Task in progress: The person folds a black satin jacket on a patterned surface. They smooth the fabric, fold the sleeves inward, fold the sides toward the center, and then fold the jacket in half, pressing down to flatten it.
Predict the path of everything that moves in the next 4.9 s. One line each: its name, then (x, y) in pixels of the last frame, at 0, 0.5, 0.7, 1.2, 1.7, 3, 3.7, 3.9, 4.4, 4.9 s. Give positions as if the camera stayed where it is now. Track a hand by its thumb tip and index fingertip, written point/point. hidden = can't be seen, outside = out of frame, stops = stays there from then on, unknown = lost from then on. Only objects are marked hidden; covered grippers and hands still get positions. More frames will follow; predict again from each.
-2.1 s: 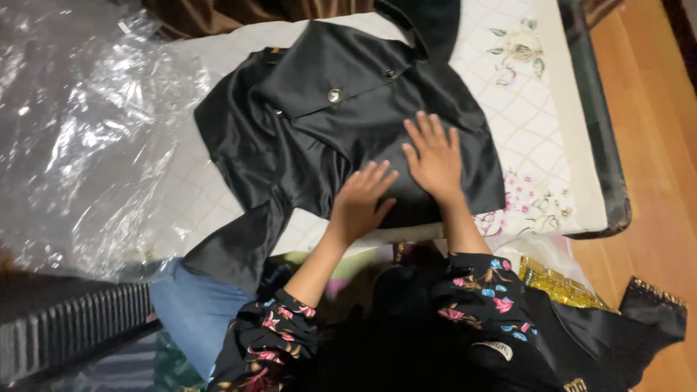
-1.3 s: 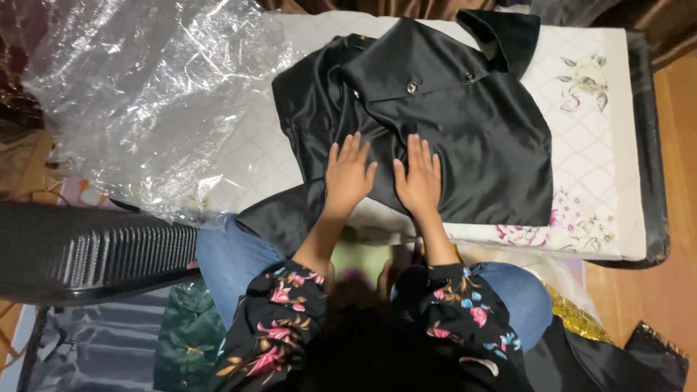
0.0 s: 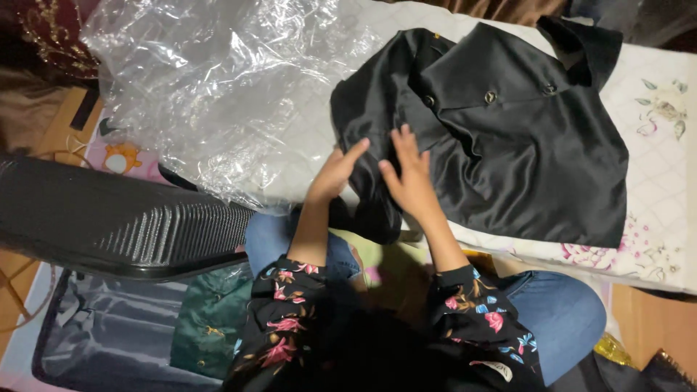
black satin jacket: (474, 136) (480, 145) (472, 151) (473, 144) (455, 142) (454, 144) (447, 138) (442, 134) (444, 139) (448, 140)
left hand: (376, 131)/(370, 139) (320, 100)/(340, 114) (326, 97)/(325, 101) (342, 116)/(308, 89) (313, 121)/(281, 71) (359, 145)/(353, 108) (370, 135)/(379, 108) (352, 140)/(349, 106) (312, 133)/(296, 99) (338, 136)/(337, 111)
right hand: (383, 164)/(395, 131) (373, 169)/(373, 165) (378, 180)/(382, 187) (408, 115)/(409, 91) (477, 53)/(485, 38) (354, 146)/(352, 122) (366, 142)/(374, 116) (353, 146)/(349, 120) (391, 154)/(409, 132) (360, 159)/(362, 129)

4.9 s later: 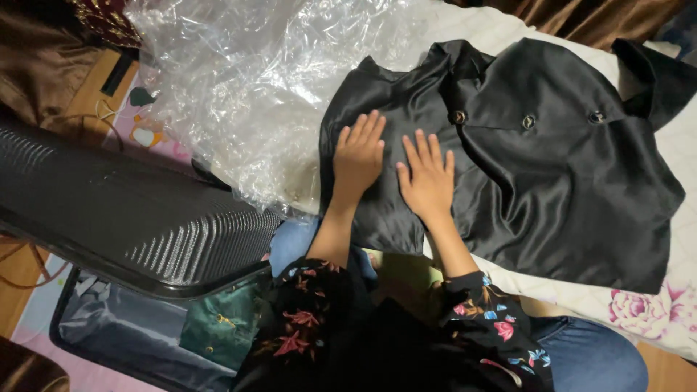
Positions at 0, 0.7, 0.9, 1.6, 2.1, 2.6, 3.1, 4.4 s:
left hand: (382, 141)/(384, 116) (389, 154)/(394, 128) (379, 143)/(380, 118) (421, 159)/(428, 135) (400, 166)/(399, 140) (385, 153)/(387, 128) (379, 133)/(367, 106) (369, 64)/(356, 59)
right hand: (399, 166)/(405, 137) (408, 171)/(415, 143) (434, 180)/(447, 152) (473, 185)/(480, 159) (436, 183)/(443, 155) (388, 156)/(385, 134) (439, 155)/(458, 132) (391, 161)/(398, 134)

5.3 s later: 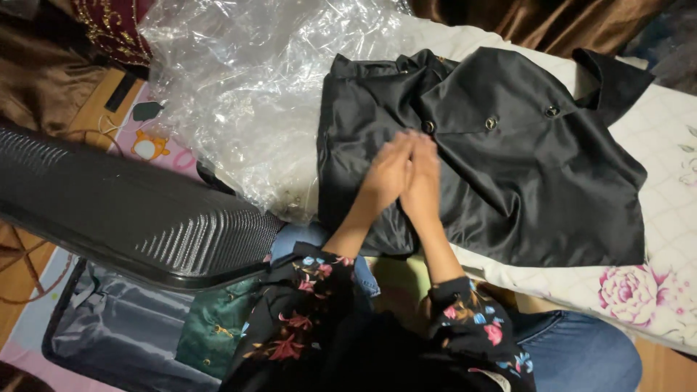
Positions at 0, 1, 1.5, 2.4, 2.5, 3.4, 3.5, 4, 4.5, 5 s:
black satin jacket: (470, 161) (471, 164) (471, 161) (480, 151) (482, 151) (474, 158) (474, 152) (452, 147) (481, 155) (495, 166)
left hand: (412, 159)/(410, 134) (418, 195)/(418, 168) (422, 202)/(428, 175) (498, 205)/(496, 173) (497, 206)/(498, 172) (553, 206)/(538, 184) (583, 188)/(562, 164) (540, 148)/(539, 124) (672, 186)/(679, 143) (361, 173)/(346, 155)
right hand: (405, 156)/(416, 132) (426, 191)/(431, 165) (425, 197)/(430, 171) (523, 182)/(538, 160) (541, 185)/(556, 163) (590, 202)/(601, 199) (574, 206)/(587, 182) (538, 208)/(546, 194) (634, 237)/(635, 253) (468, 189)/(459, 165)

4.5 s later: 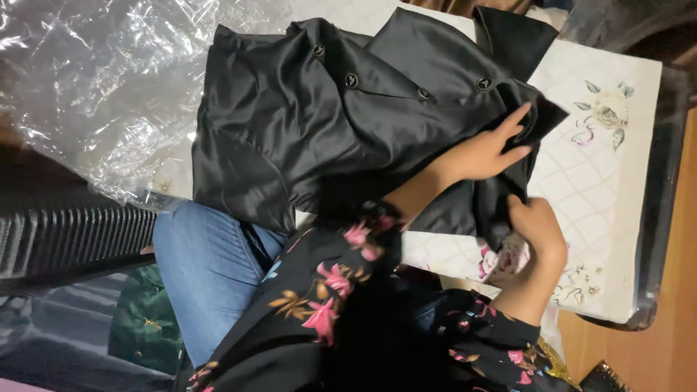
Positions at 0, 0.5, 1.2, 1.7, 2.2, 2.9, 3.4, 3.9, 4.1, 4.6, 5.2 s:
black satin jacket: (365, 133) (372, 144) (349, 133) (347, 145) (346, 153) (364, 154) (376, 149) (367, 143) (366, 147) (362, 143) (370, 136)
left hand: (524, 149)/(529, 105) (234, 168)/(212, 150) (248, 209)/(232, 197) (226, 206)/(225, 201) (182, 242)/(188, 231) (221, 238)/(194, 236) (267, 163)/(247, 137) (272, 178)/(217, 156) (275, 173)/(251, 147) (262, 179)/(245, 157) (254, 109)/(236, 96)
right hand: (509, 199)/(515, 212) (331, 177)/(316, 152) (256, 173)/(237, 157) (260, 168)/(243, 150) (257, 164)/(250, 146) (237, 164)/(222, 140) (257, 156)/(244, 141) (273, 135)/(265, 108) (239, 159)/(218, 139) (243, 144)/(227, 115) (256, 172)/(251, 139)

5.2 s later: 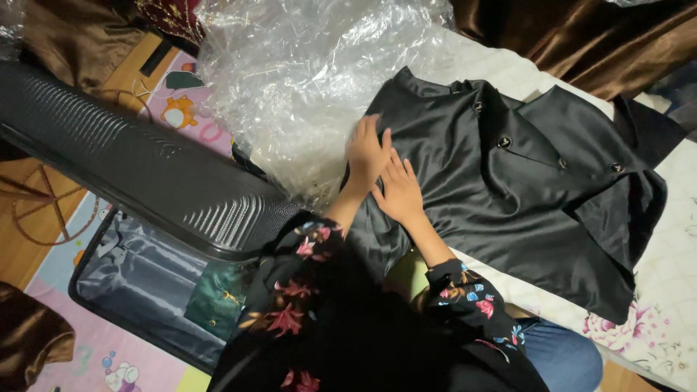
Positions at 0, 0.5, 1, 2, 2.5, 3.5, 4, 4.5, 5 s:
left hand: (389, 131)/(378, 116) (421, 111)/(401, 104) (414, 88)/(409, 73) (423, 86)/(424, 72) (386, 151)/(388, 129) (392, 187)/(381, 158) (389, 180)/(364, 156) (389, 186)/(366, 156) (409, 147)/(416, 124)
right hand: (371, 185)/(378, 155) (370, 189)/(376, 158) (371, 188)/(378, 157) (380, 188)/(388, 158) (399, 151)/(390, 147) (376, 165)/(374, 139) (423, 151)/(429, 127) (425, 161)/(432, 134) (404, 149)/(411, 123)

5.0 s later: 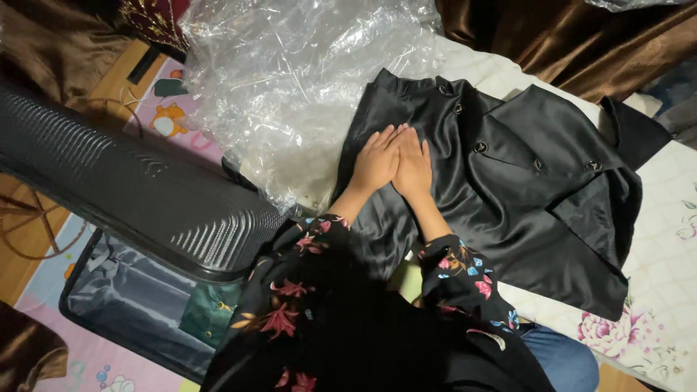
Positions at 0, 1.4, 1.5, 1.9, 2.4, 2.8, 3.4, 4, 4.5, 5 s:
black satin jacket: (475, 187) (468, 181) (471, 186) (479, 202) (490, 203) (490, 201) (479, 215) (480, 226) (483, 223) (492, 229)
left hand: (399, 154)/(407, 130) (370, 169)/(363, 142) (373, 169)/(366, 145) (400, 196)/(405, 172) (442, 254)/(453, 238) (434, 256)/(434, 243) (432, 267)/(415, 264) (481, 199)/(487, 189) (485, 232)/(485, 217) (509, 166)/(516, 153)
right hand: (394, 156)/(401, 129) (415, 180)/(423, 156) (433, 188)/(442, 165) (412, 212)/(417, 187) (454, 268)/(462, 247) (483, 276)/(483, 264) (477, 291)/(475, 283) (511, 235)/(518, 224) (542, 181)/(599, 171) (564, 255)/(572, 275)

